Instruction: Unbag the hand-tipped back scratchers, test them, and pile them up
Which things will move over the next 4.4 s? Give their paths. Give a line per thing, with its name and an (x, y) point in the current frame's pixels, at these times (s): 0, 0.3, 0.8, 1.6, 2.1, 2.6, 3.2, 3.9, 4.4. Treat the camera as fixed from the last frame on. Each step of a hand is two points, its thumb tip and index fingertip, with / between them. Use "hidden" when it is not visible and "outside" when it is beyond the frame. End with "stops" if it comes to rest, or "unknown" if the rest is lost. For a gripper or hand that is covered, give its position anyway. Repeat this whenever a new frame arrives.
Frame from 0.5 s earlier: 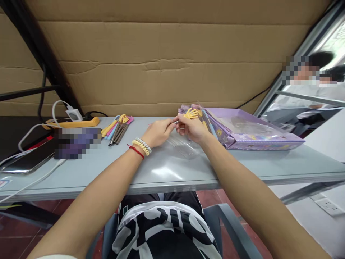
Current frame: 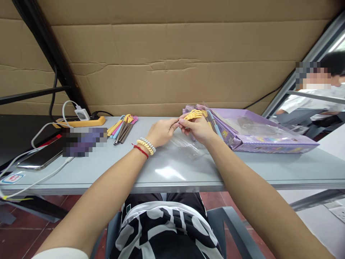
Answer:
yellow hand-tipped telescopic back scratcher: (183, 119) (183, 119) (182, 120) (183, 122) (183, 121) (187, 114) (203, 102) (211, 106) (220, 104)
yellow handle grip: hidden hidden hidden hidden hidden hidden (171, 124) (175, 128) (179, 131)
left hand: (178, 124)/(179, 128) (178, 123)/(176, 129) (180, 123)/(174, 131) (182, 128)/(173, 132) (183, 127)/(170, 133) (181, 125)/(170, 132) (174, 126)/(173, 130) (183, 129)/(178, 134) (194, 137)/(183, 135)
right hand: (179, 120)/(179, 122) (179, 120)/(179, 122) (177, 120)/(180, 124) (176, 124)/(179, 124) (178, 123)/(180, 121) (184, 115)/(185, 115) (186, 107)/(185, 114) (183, 114)/(195, 123) (185, 115)/(200, 123)

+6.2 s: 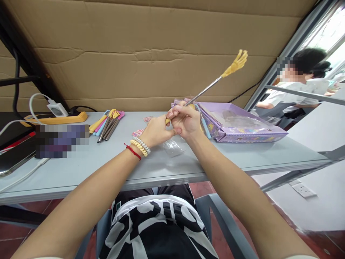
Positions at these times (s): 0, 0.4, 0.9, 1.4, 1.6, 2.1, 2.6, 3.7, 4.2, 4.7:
yellow hand-tipped telescopic back scratcher: (206, 89) (214, 98) (215, 93) (220, 99) (222, 100) (220, 91) (229, 91) (256, 52) (257, 48) (242, 46)
yellow handle grip: (167, 122) (169, 125) (165, 122) (164, 125) (164, 123) (161, 126) (165, 125) (100, 104) (99, 106) (97, 107)
left hand: (180, 130)/(169, 128) (181, 129)/(169, 133) (180, 131)/(163, 129) (178, 130)/(161, 133) (178, 129)/(160, 131) (176, 133)/(162, 130) (177, 130)/(162, 132) (108, 109)/(107, 108) unknown
right hand: (176, 106)/(187, 113) (174, 107)/(190, 116) (180, 105)/(190, 114) (180, 104)/(191, 116) (189, 98)/(195, 115) (190, 99)/(195, 111) (177, 104)/(187, 118) (187, 103)/(195, 113) (185, 103)/(194, 112) (181, 105)/(192, 113)

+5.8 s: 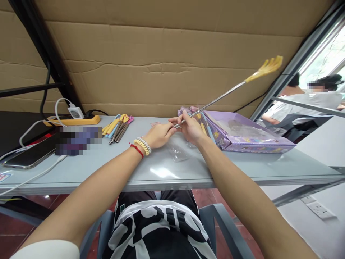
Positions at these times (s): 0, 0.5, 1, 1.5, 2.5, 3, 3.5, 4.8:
yellow hand-tipped telescopic back scratcher: (229, 92) (181, 119) (172, 118) (175, 123) (137, 123) (125, 128) stops
left hand: (176, 129)/(174, 131) (155, 114)/(147, 128) (155, 114)/(147, 129) (168, 127)/(166, 130) (143, 123)/(140, 124) (132, 127)/(129, 125) (131, 127)/(129, 125) (138, 125)/(132, 123)
right hand: (184, 108)/(181, 123) (224, 104)/(220, 110) unknown

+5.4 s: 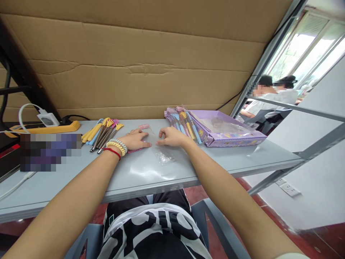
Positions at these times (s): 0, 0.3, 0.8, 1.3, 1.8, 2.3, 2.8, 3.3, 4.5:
clear plastic sleeve: (158, 145) (159, 150) (160, 151) (158, 162) (157, 170) (152, 174) (153, 175) (176, 181) (155, 183)
small pink label: (144, 127) (146, 129) (148, 129) (154, 133) (155, 136) stops
left hand: (152, 145)/(148, 135) (153, 147)/(150, 138) (154, 146)/(152, 129) (157, 148)/(154, 132) (156, 148)/(152, 132) (157, 156)/(157, 134) (157, 159)/(159, 135) (154, 136)/(154, 125) (154, 134)/(154, 137)
right hand: (157, 144)/(160, 139) (157, 145)/(161, 139) (157, 144)/(160, 140) (158, 147)/(160, 140) (161, 141)/(161, 138) (158, 140)/(159, 140) (162, 137)/(157, 133) (162, 132)/(159, 133) (156, 134)/(156, 136)

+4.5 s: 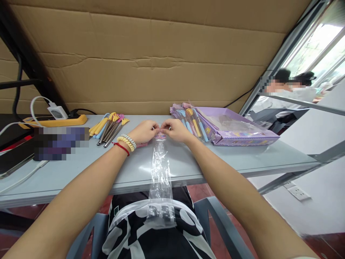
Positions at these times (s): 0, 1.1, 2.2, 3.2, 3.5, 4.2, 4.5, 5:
clear plastic sleeve: (161, 178) (154, 161) (167, 137) (240, 123) (241, 123) stops
small pink label: (160, 133) (140, 135) (139, 138) stops
left hand: (160, 130)/(159, 133) (140, 134)/(137, 135) (145, 114)/(144, 115) (143, 110)/(138, 108) (146, 113)/(141, 111) (151, 119)/(148, 117) (151, 120)/(148, 118) (152, 123)/(149, 120)
right hand: (161, 130)/(162, 132) (166, 127)/(165, 120) (158, 130)/(161, 128) (213, 112)/(219, 109) (210, 111)/(215, 110) (211, 112)/(219, 115) (211, 112)/(218, 116) (262, 108)/(234, 106)

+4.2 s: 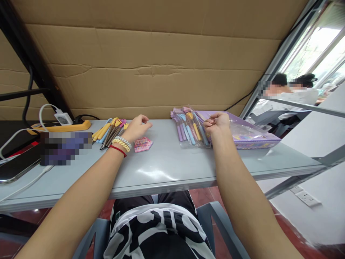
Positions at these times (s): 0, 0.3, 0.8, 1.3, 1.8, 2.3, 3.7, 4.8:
blue hand-tipped telescopic back scratcher: (204, 128) (204, 128) (204, 128) (201, 124) (199, 122) (179, 114) (142, 115) (200, 97)
clear plastic sleeve with purple header: (203, 126) (203, 126) (203, 126) (200, 123) (198, 120) (175, 110) (130, 110) (130, 116)
left hand: (152, 124)/(149, 122) (152, 125)/(149, 122) (153, 127)/(151, 125) (154, 130)/(151, 128) (154, 134)/(152, 132) (161, 131)/(158, 135) (138, 112)/(141, 111) (117, 114)/(117, 115)
right hand: (211, 116)/(219, 119) (211, 116)/(217, 119) (261, 112)/(232, 110) (191, 115)/(192, 114) (193, 125)/(198, 125) (185, 119)/(181, 120) (164, 130)/(167, 130) (210, 107)/(212, 110)

